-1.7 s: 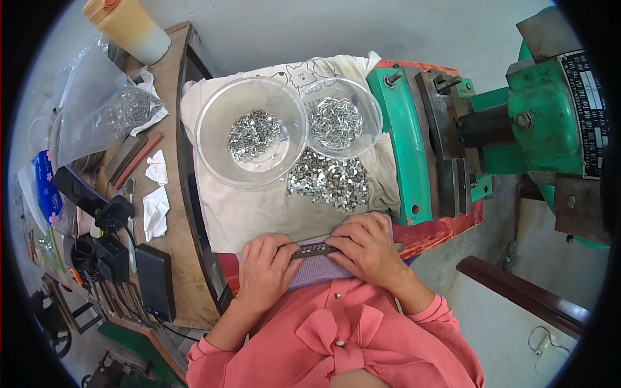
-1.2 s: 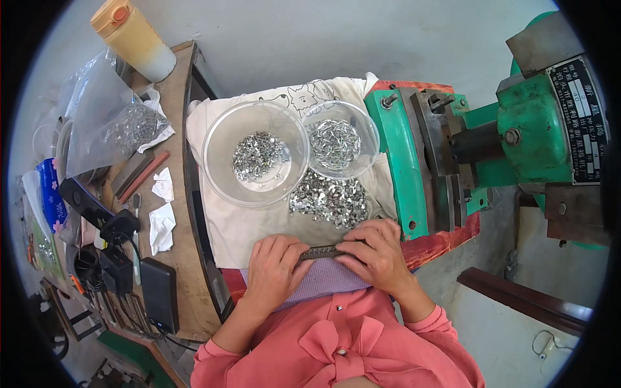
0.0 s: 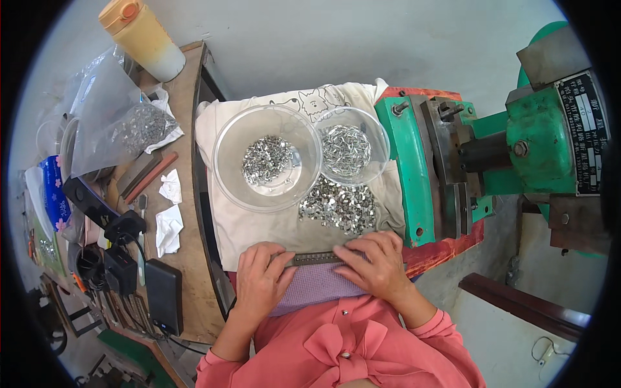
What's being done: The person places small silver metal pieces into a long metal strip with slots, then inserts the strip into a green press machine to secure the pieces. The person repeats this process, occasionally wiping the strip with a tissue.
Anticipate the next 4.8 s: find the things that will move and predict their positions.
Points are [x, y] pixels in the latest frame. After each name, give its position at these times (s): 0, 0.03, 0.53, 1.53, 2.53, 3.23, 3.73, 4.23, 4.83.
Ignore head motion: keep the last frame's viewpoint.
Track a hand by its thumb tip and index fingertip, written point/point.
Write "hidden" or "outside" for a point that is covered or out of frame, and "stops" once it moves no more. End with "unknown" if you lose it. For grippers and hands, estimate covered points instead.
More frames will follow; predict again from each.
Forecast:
pinch of small silver metal pins: hidden hidden hidden [334, 145] [336, 149] [375, 146] [371, 140] [376, 141] [361, 149]
left hand: [293, 272]/[289, 255] [292, 271]/[290, 256] [293, 273]/[298, 259] [303, 267]/[297, 245] [297, 263]/[294, 245] [365, 164]/[369, 140] [364, 146]/[361, 141] [369, 146]/[374, 141] [350, 158]/[347, 151]
right hand: [344, 267]/[339, 255] [343, 267]/[340, 253] [359, 241]/[362, 230] [342, 149]/[341, 147] [340, 150]/[342, 145] [373, 147]/[368, 144] [376, 142]/[364, 137] [382, 136]/[369, 134] [366, 140]/[363, 141]

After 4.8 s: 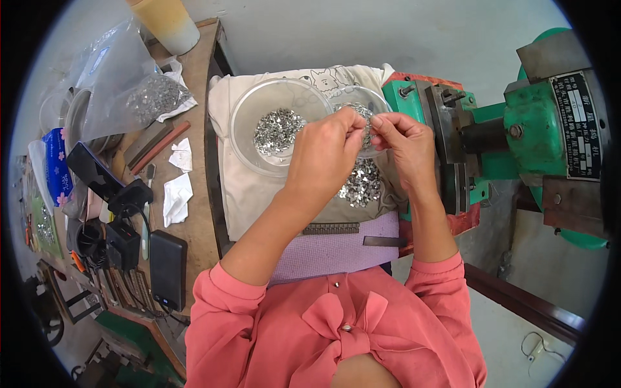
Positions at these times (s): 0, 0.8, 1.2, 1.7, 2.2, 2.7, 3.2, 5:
slotted metal strip: [331, 228] [322, 229] [311, 230] [302, 230] [301, 231] [301, 231] [304, 229] [310, 229]
pinch of small silver metal pins: [369, 125] [327, 212] [312, 219] [298, 223] [299, 225] [298, 226] [306, 225] [313, 224]
left hand: [358, 132]/[356, 126] [300, 239]/[300, 223] [292, 241]/[288, 227] stops
right hand: [373, 117]/[370, 119] [330, 213]/[333, 208] [313, 222]/[315, 216] [300, 225]/[304, 218] [303, 227]/[307, 220] [304, 228]/[308, 219] [308, 228]/[313, 219] [318, 227]/[324, 218]

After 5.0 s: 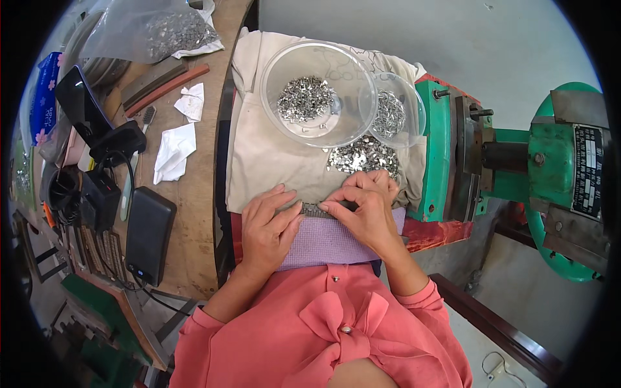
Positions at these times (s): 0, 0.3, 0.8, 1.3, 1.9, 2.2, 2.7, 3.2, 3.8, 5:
slotted metal strip: [318, 210] [323, 211] [324, 211] [325, 210] [330, 211] [327, 217] [327, 222] [322, 220] [317, 221] [326, 220]
pinch of small silver metal pins: [319, 207] [329, 209] [336, 208] [337, 208] hidden hidden hidden hidden hidden hidden
left hand: [298, 219]/[299, 205] [298, 219]/[300, 205] [297, 219]/[300, 206] [298, 219]/[299, 205] [297, 218]/[297, 205] [295, 225]/[294, 212] [294, 230]/[292, 217] [293, 228]/[292, 216] [291, 230]/[290, 217] [288, 229]/[288, 216]
right hand: [324, 210]/[333, 202] [332, 213]/[340, 204] [339, 214]/[345, 205] [342, 212]/[347, 205] [359, 222]/[364, 210] [356, 230]/[361, 215] [360, 222]/[364, 212] [327, 206]/[326, 198] [316, 215]/[318, 207] [360, 216]/[364, 212]

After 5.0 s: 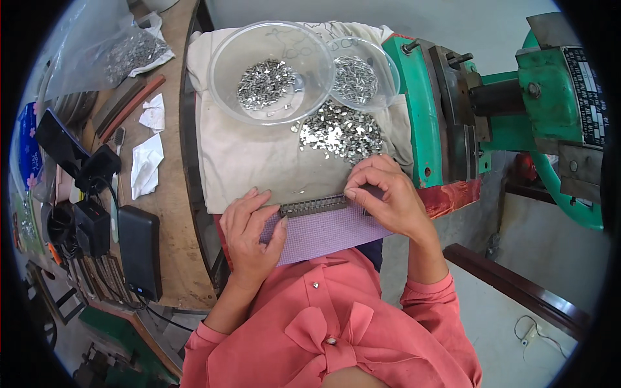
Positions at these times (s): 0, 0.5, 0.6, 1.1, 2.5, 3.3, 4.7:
left hand: [278, 223]/[274, 209] [277, 229]/[273, 214] [278, 231]/[274, 215] [283, 227]/[276, 216] [280, 233]/[272, 211] [280, 233]/[271, 216] [290, 225]/[284, 210]
right hand: [348, 195]/[352, 191] [345, 202]/[348, 199] [343, 204]/[346, 200] [323, 202]/[322, 193] [353, 199]/[354, 197] [349, 207]/[351, 199] [320, 180]/[321, 175]

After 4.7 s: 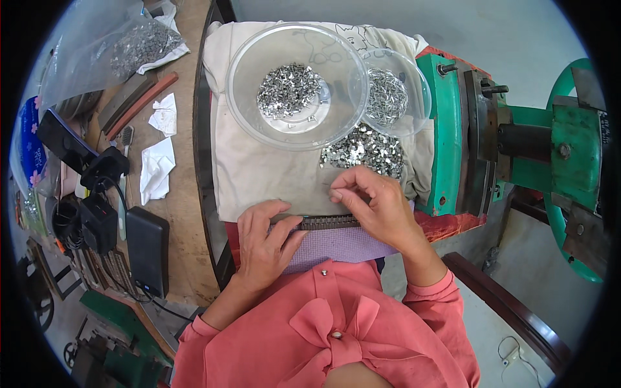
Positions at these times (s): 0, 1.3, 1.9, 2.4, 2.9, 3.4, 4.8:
slotted metal strip: [328, 222] [316, 236] [313, 243] [318, 241] [320, 241] [314, 244] [332, 218]
left hand: [301, 234]/[296, 220] [306, 245]/[300, 236] [309, 249]/[302, 242] [311, 249]/[302, 244] [312, 251]/[304, 245] [310, 250]/[303, 244] [288, 226]/[282, 213]
right hand: [337, 196]/[338, 191] [316, 222]/[318, 219] [315, 228]/[318, 221] [319, 224]/[321, 220] [320, 225]/[320, 220] [316, 226]/[316, 220] [403, 242]/[412, 224]

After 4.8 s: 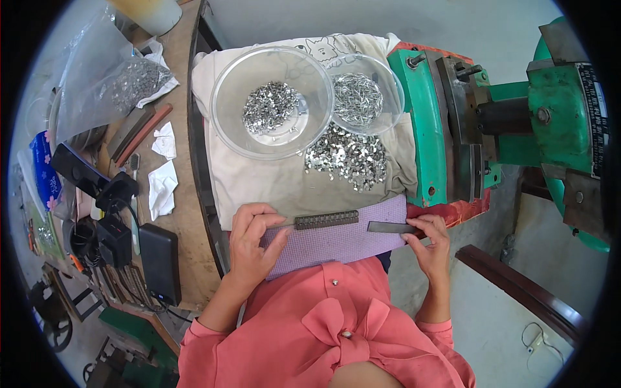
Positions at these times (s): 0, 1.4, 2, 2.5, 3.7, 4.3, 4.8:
slotted metal strip: [326, 220] [320, 219] [326, 231] [338, 230] [465, 223] [467, 165] [464, 166]
flat dark metal cover strip: [392, 228] [322, 223] [326, 228] [342, 227] [470, 224] [470, 164] [467, 165]
left hand: [286, 232]/[278, 220] [297, 229]/[288, 227] [298, 241]/[295, 226] [304, 235]/[310, 221] [462, 194]/[462, 190] [441, 194]/[466, 176] [435, 198]/[465, 178]
right hand: [403, 238]/[410, 219] [350, 231]/[348, 214] [349, 235]/[353, 218] [357, 236]/[364, 224] [455, 229]/[469, 225] [475, 192]/[480, 180] [471, 167]/[466, 166]

